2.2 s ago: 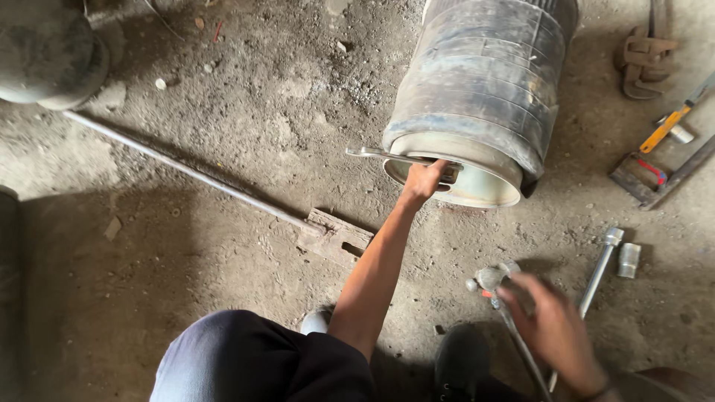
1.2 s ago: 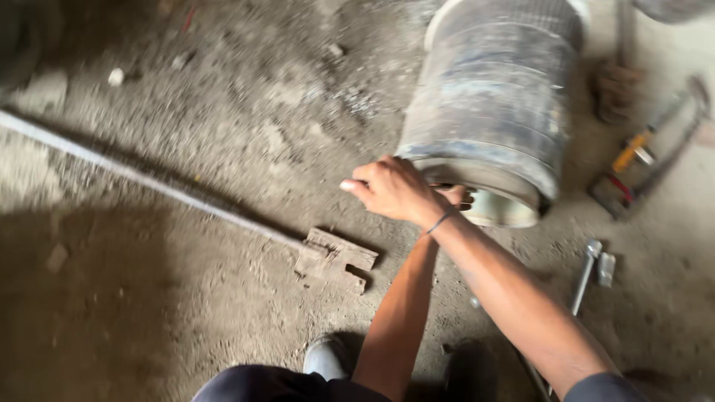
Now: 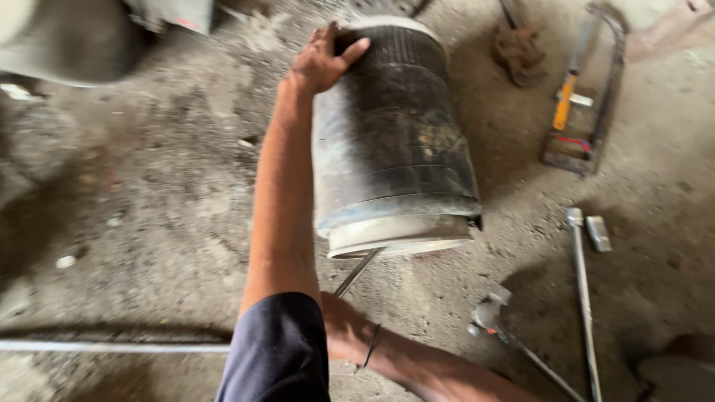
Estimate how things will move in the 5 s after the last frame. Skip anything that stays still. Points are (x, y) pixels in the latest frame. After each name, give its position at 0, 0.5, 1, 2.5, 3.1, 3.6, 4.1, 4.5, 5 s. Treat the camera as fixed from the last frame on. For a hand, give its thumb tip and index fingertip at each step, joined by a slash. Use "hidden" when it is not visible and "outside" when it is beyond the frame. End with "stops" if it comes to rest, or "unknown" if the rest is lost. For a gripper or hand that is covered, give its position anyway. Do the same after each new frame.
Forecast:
grey rubber air spring bellows: (393, 140) (358, 163) (320, 156) (327, 151) (342, 164) (338, 180) (348, 199) (334, 180) (326, 163)
steel open-end wrench: (356, 272) (400, 282) hidden (447, 205) (463, 232) (457, 261) (463, 300) (421, 284) (425, 258)
left hand: (370, 45)/(340, 23) (300, 78)/(243, 65) (230, 133)/(190, 145) (216, 138)/(212, 162) (377, 93)/(332, 110) (442, 153)/(426, 115) (451, 188)/(435, 148) (433, 186)/(422, 145) (427, 175)/(453, 133)
right hand: (282, 325)/(275, 318) (356, 359)/(372, 349) (440, 225)/(436, 219) (447, 215)/(444, 226) (451, 230)/(453, 237) (434, 261)/(450, 280) (427, 318)/(469, 273) (394, 287)/(432, 260) (393, 250)/(408, 235)

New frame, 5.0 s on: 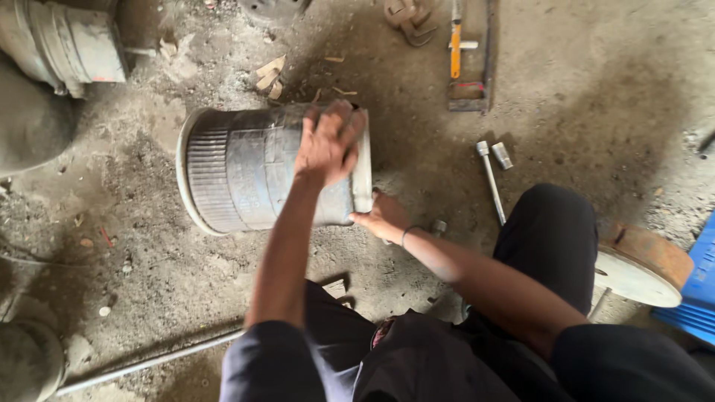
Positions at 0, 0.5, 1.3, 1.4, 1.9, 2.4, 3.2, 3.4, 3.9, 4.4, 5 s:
grey rubber air spring bellows: (274, 168) (272, 163) (275, 161) (275, 161) (278, 159) (276, 157) (270, 160) (278, 145) (340, 116) (328, 130) (297, 139)
steel open-end wrench: (375, 216) (370, 195) (385, 210) (385, 207) (386, 199) (382, 200) (401, 152) (404, 160) (401, 157) (386, 169) (398, 172)
ball-peen hammer: (439, 230) (439, 230) (463, 260) (455, 259) (588, 260) (542, 248) (480, 237) (466, 233) (447, 244) stops
left hand: (356, 153)/(365, 113) (351, 201)/(380, 182) (371, 200)/(372, 194) (376, 199)/(381, 191) (376, 198)/(386, 185) (371, 194)/(368, 184) (368, 194)/(364, 185) (354, 185)/(360, 178) (367, 180)/(371, 168) (357, 187)/(365, 179) (350, 201)/(350, 182)
right hand: (350, 218)/(360, 200) (347, 194)/(398, 151) (467, 270)/(468, 261) (456, 264)/(462, 258) (574, 307)/(522, 296) (514, 306)/(502, 300) (468, 246)/(473, 250) (445, 244)/(446, 246) (408, 249)/(411, 248) (399, 149)/(400, 115) (398, 164)/(398, 150)

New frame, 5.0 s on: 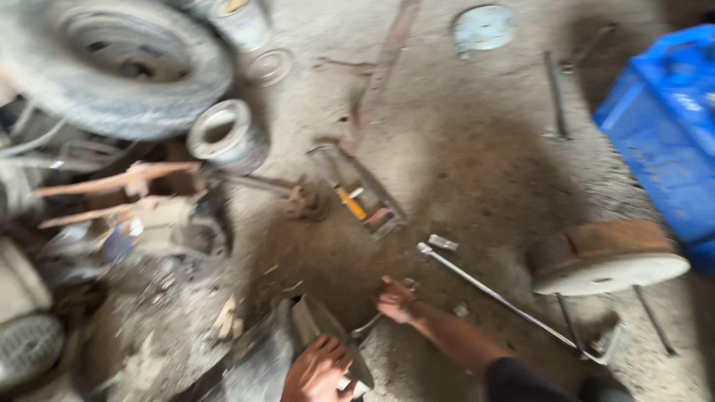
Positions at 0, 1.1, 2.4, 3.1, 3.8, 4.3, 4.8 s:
grey rubber air spring bellows: (268, 363) (261, 398) (262, 397) outside outside outside outside
steel open-end wrench: (374, 320) (371, 380) (355, 379) (372, 375) hidden hidden hidden
left hand: (351, 384)/(341, 364) (316, 347)/(303, 320) (317, 348)/(304, 320) (332, 334)/(310, 307) (368, 357)/(347, 360) (383, 393)/(377, 393) (362, 370)/(348, 376)
right hand: (370, 314)/(360, 303) outside/(386, 387) (365, 400)/(361, 382) (355, 382)/(376, 371) outside/(381, 359) outside/(399, 382) (371, 399)/(366, 361)

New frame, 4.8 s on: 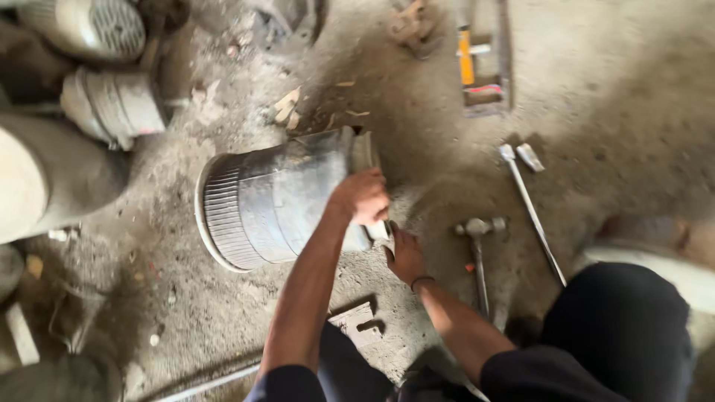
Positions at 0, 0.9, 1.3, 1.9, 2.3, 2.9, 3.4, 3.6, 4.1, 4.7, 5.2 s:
grey rubber air spring bellows: (290, 199) (294, 189) (292, 187) (291, 187) (292, 188) (293, 186) (275, 200) (277, 200) (281, 199) (285, 199) (285, 192)
left hand: (385, 217)/(372, 213) (378, 156)/(377, 153) (381, 157)/(378, 155) (379, 157)/(376, 157) (379, 157)/(377, 156) (378, 157)/(376, 157) (377, 178)/(377, 168) (395, 187)/(403, 175) (444, 190)/(443, 180) (386, 225)/(371, 223) (385, 202)/(370, 202)
right hand: (379, 239)/(390, 212) (397, 242)/(395, 233) (403, 238)/(401, 243) (396, 247)/(399, 233) (388, 250)/(396, 236) (386, 238)/(392, 227) (372, 239)/(378, 228) (398, 229)/(406, 216) (444, 228)/(455, 211) (393, 249)/(403, 230) (391, 227)/(401, 203)

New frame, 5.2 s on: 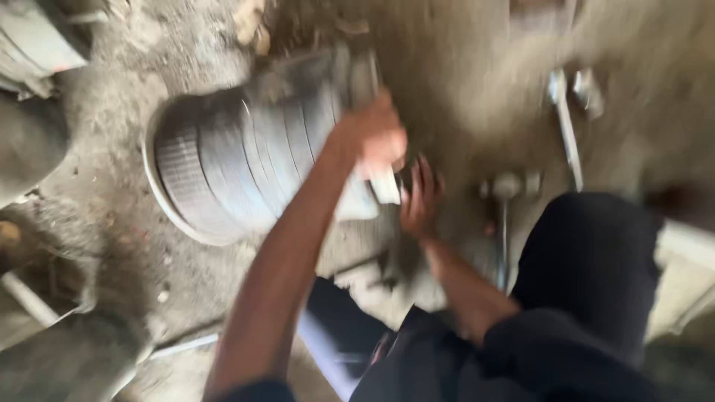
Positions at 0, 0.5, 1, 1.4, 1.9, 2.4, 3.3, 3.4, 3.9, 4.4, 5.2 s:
grey rubber air spring bellows: (268, 151) (281, 166) (272, 165) (273, 165) (268, 163) (263, 167) (269, 156) (274, 157) (269, 156) (272, 162) (275, 159)
steel open-end wrench: hidden (409, 192) (410, 205) (397, 201) (399, 204) (400, 199) hidden hidden hidden (397, 176) (404, 198)
left hand: (395, 156)/(376, 155) (373, 79)/(351, 58) (372, 76)/(352, 70) (372, 79)/(352, 69) (371, 78)/(354, 71) (386, 92)/(370, 75) (410, 173)/(402, 169) (409, 175)/(404, 173) (400, 156)/(392, 153) (350, 105)/(326, 57) (344, 104)/(327, 63)
right hand: (402, 182)/(414, 152) (415, 211)/(418, 201) (416, 217)/(397, 213) (397, 190)/(374, 199) (392, 189)/(394, 212) (393, 186)/(394, 203) (376, 224)/(415, 182) (379, 231)/(417, 184) (375, 207)/(391, 172) (404, 196)/(403, 166) (407, 215)/(395, 210)

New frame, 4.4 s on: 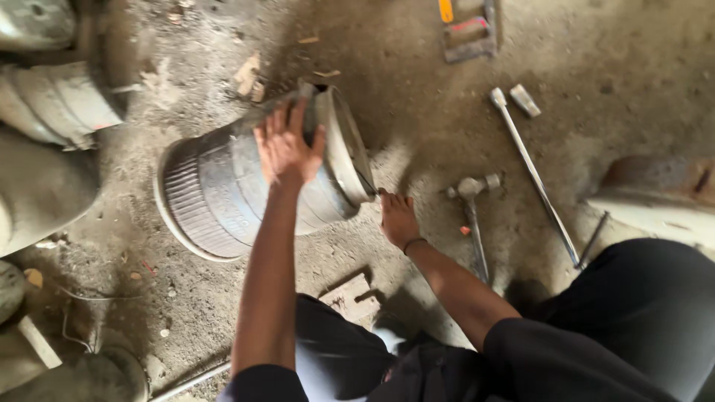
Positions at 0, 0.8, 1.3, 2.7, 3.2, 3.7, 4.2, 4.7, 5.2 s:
grey rubber air spring bellows: (259, 175) (262, 172) (259, 173) (260, 188) (269, 181) (294, 188) (274, 171) (263, 181) (264, 177)
steel open-end wrench: (374, 191) (377, 202) (376, 189) (387, 212) (393, 221) (400, 229) (387, 213) (377, 200) (383, 205)
left hand: (322, 126)/(299, 90) (316, 125)/(300, 95) (315, 123)/(301, 95) (372, 162)/(358, 146) (381, 175)/(366, 173) (401, 200)/(395, 203) (392, 155)/(376, 159) (375, 135)/(364, 109) (338, 148)/(327, 124)
right hand: (383, 209)/(379, 181) (380, 216)/(371, 215) (390, 224)/(387, 215) (375, 199)/(378, 209) (358, 211)/(380, 207) (374, 244)/(407, 215) (361, 236)/(388, 192) (364, 216)/(376, 193) (390, 232)/(391, 216)

